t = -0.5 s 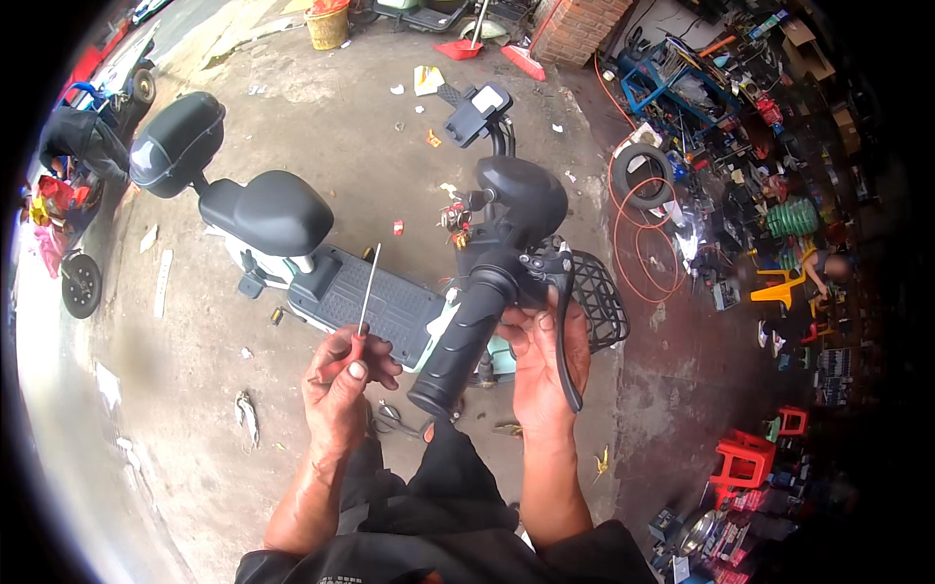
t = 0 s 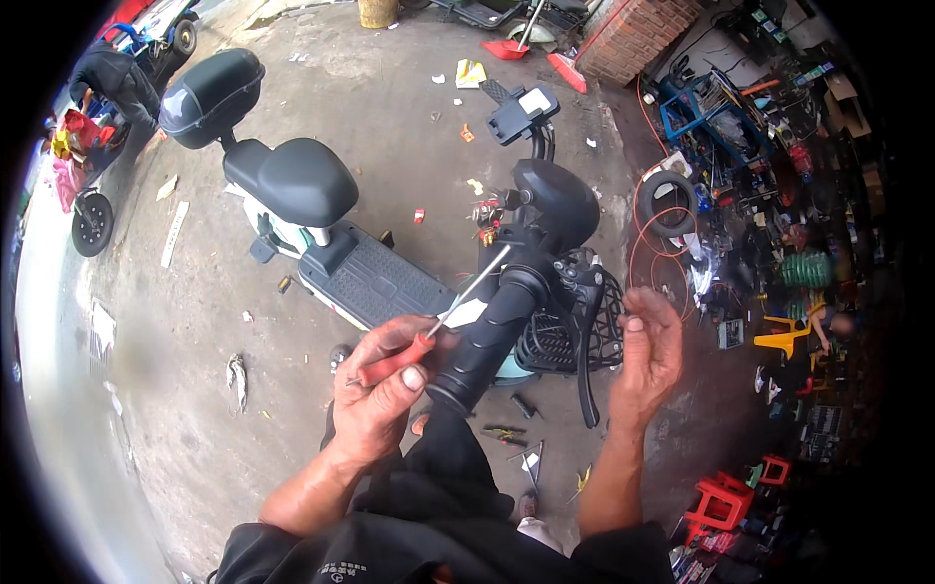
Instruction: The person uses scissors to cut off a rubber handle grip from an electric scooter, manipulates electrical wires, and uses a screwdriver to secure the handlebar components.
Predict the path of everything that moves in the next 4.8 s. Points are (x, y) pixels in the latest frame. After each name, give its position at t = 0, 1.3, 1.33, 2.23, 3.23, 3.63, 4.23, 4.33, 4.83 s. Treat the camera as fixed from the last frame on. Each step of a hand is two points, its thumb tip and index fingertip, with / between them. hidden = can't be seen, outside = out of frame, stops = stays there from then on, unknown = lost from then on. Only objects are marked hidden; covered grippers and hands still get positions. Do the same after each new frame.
red T-handle hex screwdriver: (435, 330) (438, 292) (437, 287) (453, 316) (466, 321) (460, 309) (457, 304) (455, 304) (457, 315)
left hand: (414, 378)/(427, 323) (414, 303)/(424, 294) (413, 296)/(424, 288) (429, 327)/(440, 317) (446, 335)/(460, 320) (438, 315)/(456, 319) (422, 334)/(448, 307) (417, 339)/(443, 305) (422, 339)/(449, 319)
right hand: (635, 323)/(648, 294) (560, 327)/(538, 305) (567, 328)/(542, 305) (673, 336)/(601, 337) (644, 319)/(610, 341) (666, 337)/(625, 347) (677, 351)/(642, 354) (679, 351)/(643, 354) (684, 362)/(651, 355)

